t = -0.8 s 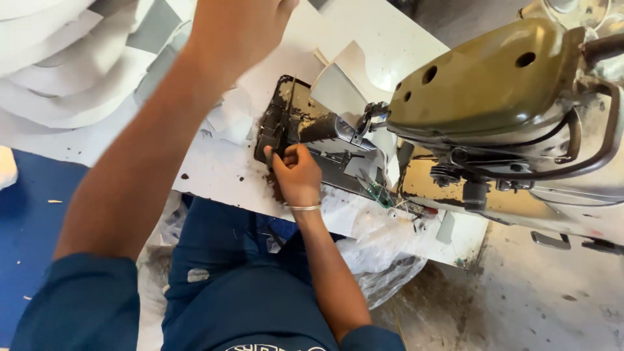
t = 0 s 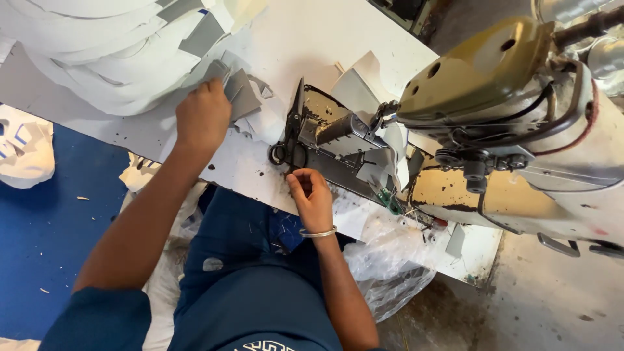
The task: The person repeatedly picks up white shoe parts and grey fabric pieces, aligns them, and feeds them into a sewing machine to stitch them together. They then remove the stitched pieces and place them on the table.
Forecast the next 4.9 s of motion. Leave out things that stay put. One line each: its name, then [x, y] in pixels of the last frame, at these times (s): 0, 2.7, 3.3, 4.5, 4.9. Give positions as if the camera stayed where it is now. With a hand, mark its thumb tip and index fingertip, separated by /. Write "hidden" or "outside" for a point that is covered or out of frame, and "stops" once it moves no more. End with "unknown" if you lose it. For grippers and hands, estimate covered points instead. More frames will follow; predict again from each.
white shoe upper with blue stripes: hidden hidden [269, 187] [298, 204] [298, 215]
grey fabric piece: hidden [320, 214] [380, 215] [343, 204] [292, 185]
left hand: [223, 94]/[215, 88] outside [245, 204]/[241, 175] [272, 197]/[279, 182] [268, 203]/[283, 191]
right hand: [291, 178]/[294, 176] [323, 214]/[313, 212] [380, 224]/[379, 217] [342, 217]/[343, 210] [300, 200]/[302, 190]

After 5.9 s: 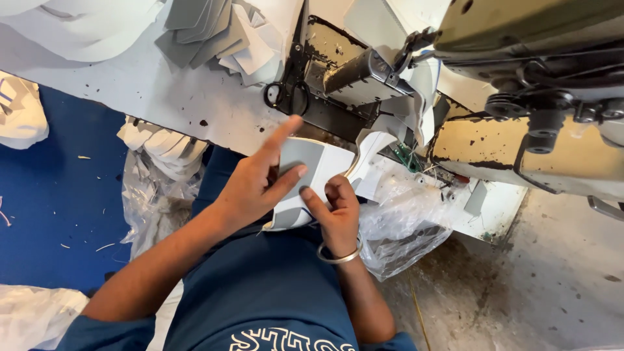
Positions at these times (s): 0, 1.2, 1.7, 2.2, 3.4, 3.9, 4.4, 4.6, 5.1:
black scissors: [293, 63] [293, 63] [293, 63] [293, 63] [294, 57] [323, 23] [294, 45] [288, 53] [299, 75]
white shoe upper with blue stripes: [317, 185] [371, 113] [381, 102] [413, 88] outside outside outside outside outside
grey fabric piece: [299, 164] [363, 76] [365, 67] [373, 44] outside outside outside outside outside
left hand: [300, 173]/[297, 129] [367, 93]/[381, 67] [371, 73]/[386, 42] [388, 63]/[401, 21] outside outside outside outside outside
right hand: [307, 193]/[321, 191] [367, 119]/[393, 111] [371, 123]/[398, 99] [410, 101]/[416, 90] [287, 91]/[305, 89] [288, 73]/[301, 79] [285, 84]/[296, 97] [284, 98]/[303, 98] [296, 137]/[303, 134]

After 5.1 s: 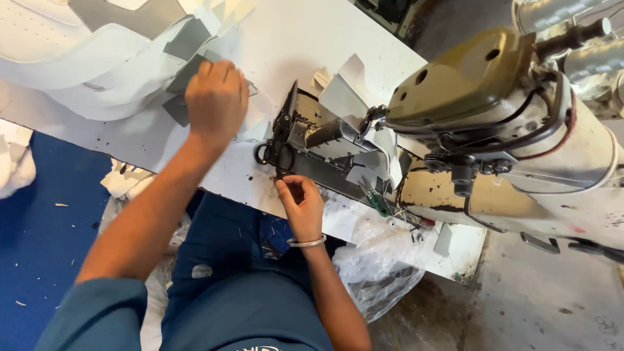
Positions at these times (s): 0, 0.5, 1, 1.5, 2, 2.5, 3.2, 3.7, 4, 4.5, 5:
white shoe upper with blue stripes: hidden hidden hidden [283, 219] [288, 212] [287, 220] [288, 217] [289, 222] [301, 227] [332, 203] [340, 171]
grey fabric piece: hidden [300, 214] [315, 234] [372, 216] [309, 195] [280, 184] [274, 192] [276, 201] [286, 211] [328, 175] [339, 136]
left hand: [241, 74]/[236, 77] [220, 100]/[215, 91] [156, 41]/[145, 24] [245, 194]/[244, 181] [258, 197]/[264, 183] [257, 207]/[270, 194] [261, 211]/[269, 198] [268, 218]/[273, 203] [284, 217]/[281, 176] [329, 185]/[342, 167] [342, 148]/[354, 132]
right hand: [280, 184]/[285, 182] [308, 203]/[301, 198] [319, 224]/[313, 220] [372, 224]/[376, 216] [313, 210]/[316, 198] [286, 200]/[290, 183] [282, 212]/[286, 199] [283, 224]/[292, 215] [291, 235]/[306, 238] [327, 205]/[338, 190] [340, 171]/[348, 160]

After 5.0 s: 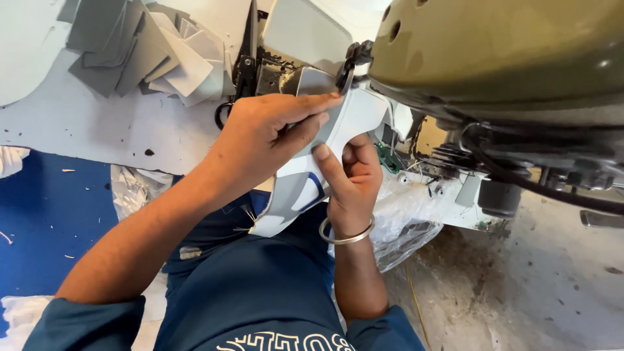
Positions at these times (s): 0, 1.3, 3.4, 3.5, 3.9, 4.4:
black scissors: [246, 73] [246, 73] [252, 87] [256, 88] [234, 100] [234, 100]
white shoe upper with blue stripes: [312, 161] [357, 127] hidden hidden outside outside
grey fabric piece: [317, 98] [327, 53] hidden hidden outside outside
left hand: [316, 123]/[333, 95] [339, 86]/[358, 38] unknown
right hand: [322, 150]/[335, 130] [370, 121]/[393, 98] [242, 115]/[258, 125] [246, 115]/[267, 122] [251, 136]/[269, 125] [278, 174]/[282, 164]

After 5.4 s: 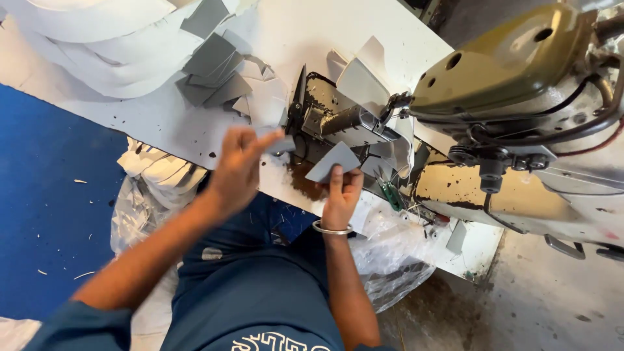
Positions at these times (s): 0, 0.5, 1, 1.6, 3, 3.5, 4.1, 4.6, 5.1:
white shoe upper with blue stripes: hidden hidden [175, 65] [296, 197] [299, 205] [312, 214] [353, 171] [351, 163] [360, 148]
grey fabric piece: [333, 163] [325, 215] [338, 211] [342, 197] [287, 179] [301, 192] [362, 130] [365, 111] [368, 100]
grey fabric piece: [278, 143] [237, 90] stops
right hand: [338, 170]/[339, 167] [331, 217]/[331, 214] [342, 217]/[343, 213] [347, 208]/[351, 203] [292, 203]/[303, 194] [299, 219]/[320, 218] [355, 169]/[371, 151] [357, 156]/[377, 144] [360, 159]/[384, 143]

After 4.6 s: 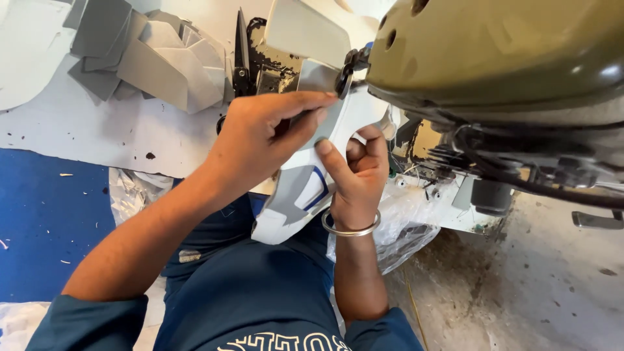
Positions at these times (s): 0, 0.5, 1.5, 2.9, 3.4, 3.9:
black scissors: [241, 73] [241, 73] [241, 73] [277, 68] [278, 48] [250, 87]
white shoe upper with blue stripes: [310, 166] [321, 144] [366, 102] outside outside outside
grey fabric piece: [317, 93] [320, 75] [319, 46] outside outside outside
left hand: [313, 121]/[328, 99] [319, 108]/[330, 65] [342, 84]/[344, 37] outside outside [212, 39]/outside
right hand: [324, 147]/[350, 126] [329, 150]/[359, 122] [398, 104]/[412, 81] [247, 110]/[248, 113] [259, 94]/[250, 105] [245, 126]/[267, 124]

